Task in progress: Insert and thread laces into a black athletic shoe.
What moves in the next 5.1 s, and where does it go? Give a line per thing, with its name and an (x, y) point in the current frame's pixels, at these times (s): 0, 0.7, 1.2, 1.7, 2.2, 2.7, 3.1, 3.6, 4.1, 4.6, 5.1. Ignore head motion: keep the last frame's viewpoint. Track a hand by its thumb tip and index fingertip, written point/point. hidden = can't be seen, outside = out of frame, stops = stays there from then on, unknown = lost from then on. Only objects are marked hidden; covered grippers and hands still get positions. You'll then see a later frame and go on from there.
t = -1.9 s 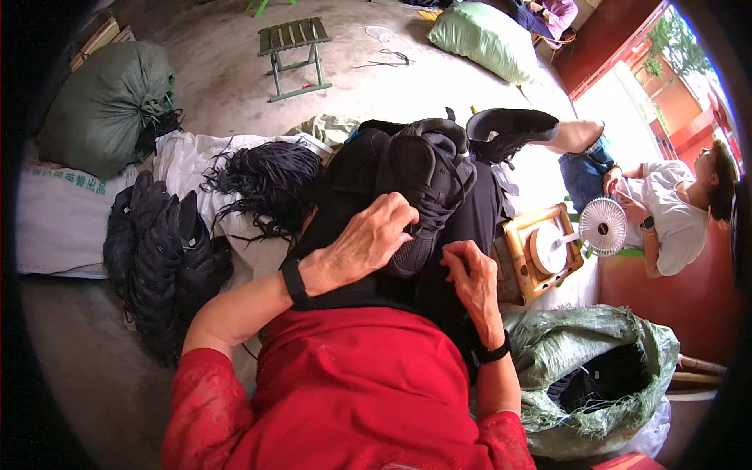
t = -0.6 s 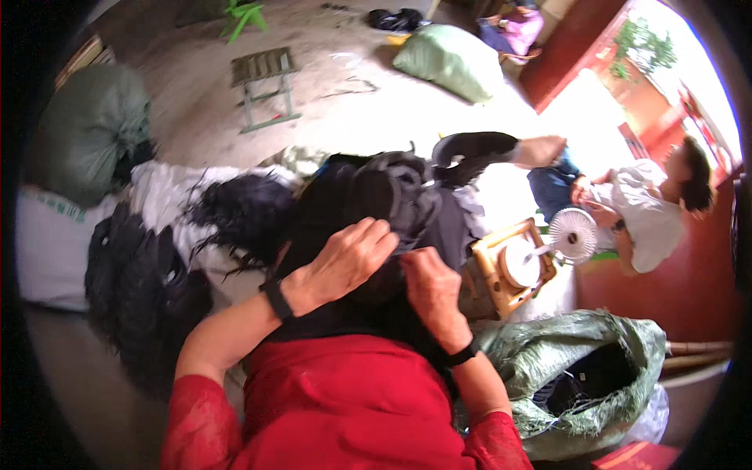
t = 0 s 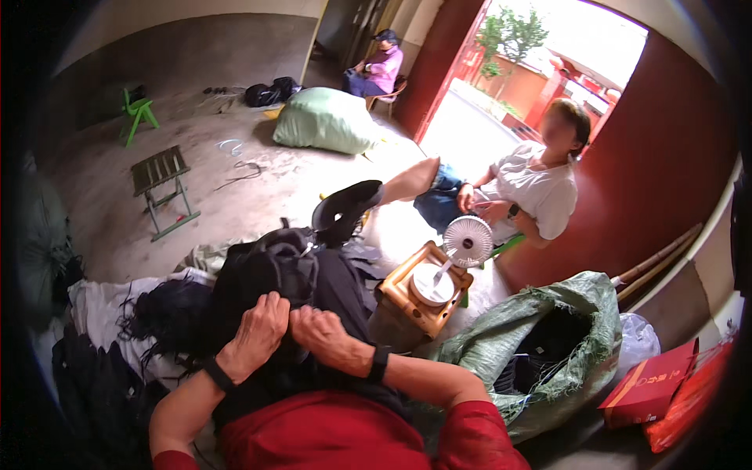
black shoelace: (294, 304) (297, 307) (304, 310) (304, 311) (316, 312) (293, 306) (294, 306) (293, 309) (304, 306) (297, 313) (295, 313)
left hand: (278, 317)/(280, 314) (282, 314)/(283, 304) (279, 309)/(280, 300) (283, 314)/(287, 306) (292, 320)/(294, 312) (270, 309)/(267, 301) (279, 313)/(279, 306) (273, 313)/(271, 306) (280, 312)/(280, 305) (275, 318)/(277, 312) (276, 320)/(279, 312)
right hand: (304, 324)/(303, 321) (313, 323)/(300, 307) (333, 320)/(326, 302) (313, 323)/(313, 303) (331, 322)/(331, 307) (335, 318)/(332, 309) (327, 304)/(321, 296) (310, 300)/(315, 298) (327, 296)/(332, 302) (317, 310)/(312, 306) (306, 312)/(312, 303)

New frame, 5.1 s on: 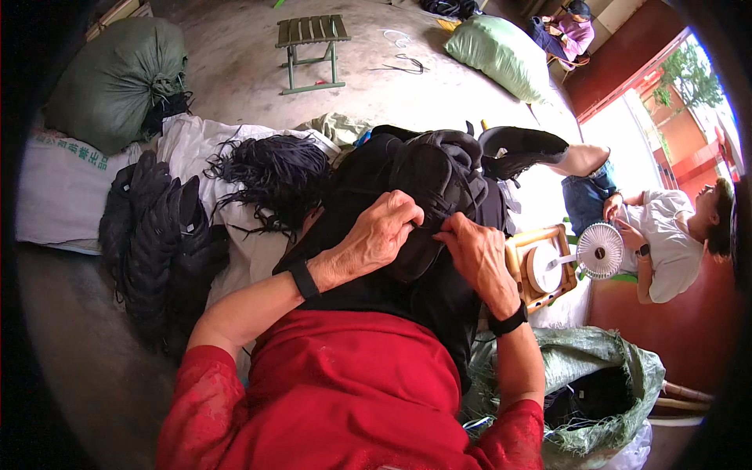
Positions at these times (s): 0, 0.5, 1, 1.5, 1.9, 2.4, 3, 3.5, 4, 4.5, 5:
black shoelace: (430, 228) (436, 226) (445, 224) (441, 225) (443, 225) (451, 226) (437, 216) (447, 221) (441, 212) stops
left hand: (405, 225)/(415, 219) (414, 218)/(418, 211) (424, 216)/(421, 203) (415, 214)/(418, 203) (415, 214)/(417, 204) (428, 212)/(440, 206) (409, 176)/(410, 174) (433, 213)/(434, 206) (426, 201)/(421, 197) (421, 214)/(422, 207) (415, 192)/(417, 179)
right hand: (440, 233)/(452, 226) (450, 237)/(463, 234) (463, 236)/(473, 237) (452, 245)/(460, 240) (473, 233)/(469, 232) (483, 226)/(478, 221) (480, 229)/(476, 224) (482, 230)/(477, 226) (488, 230)/(484, 224) (456, 218)/(465, 218) (464, 232)/(460, 221)

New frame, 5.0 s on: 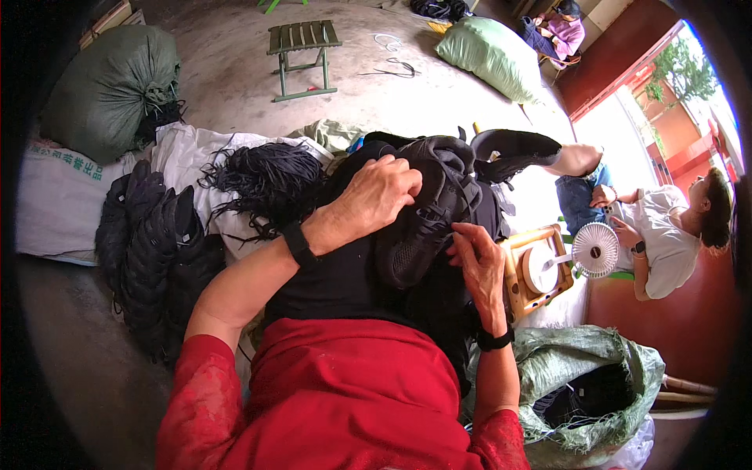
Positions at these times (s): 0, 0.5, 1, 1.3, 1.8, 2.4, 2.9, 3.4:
black shoelace: (436, 220) (454, 205) (461, 222) (462, 225) (448, 209) (442, 219) (458, 219) (520, 238)
left hand: (409, 199)/(410, 186) (487, 148)/(493, 122) (409, 214)/(400, 200) (443, 186)/(439, 187) (498, 117)/(500, 111) (427, 182)/(440, 159) (415, 184)/(424, 167) (419, 180)/(422, 155)
right hand: (458, 238)/(454, 227) (469, 208)/(454, 204) (538, 253)/(533, 237) (509, 248)/(537, 230) (423, 257)/(479, 203) (463, 236)/(478, 201) (489, 224)/(475, 238) (619, 292)/(610, 293)

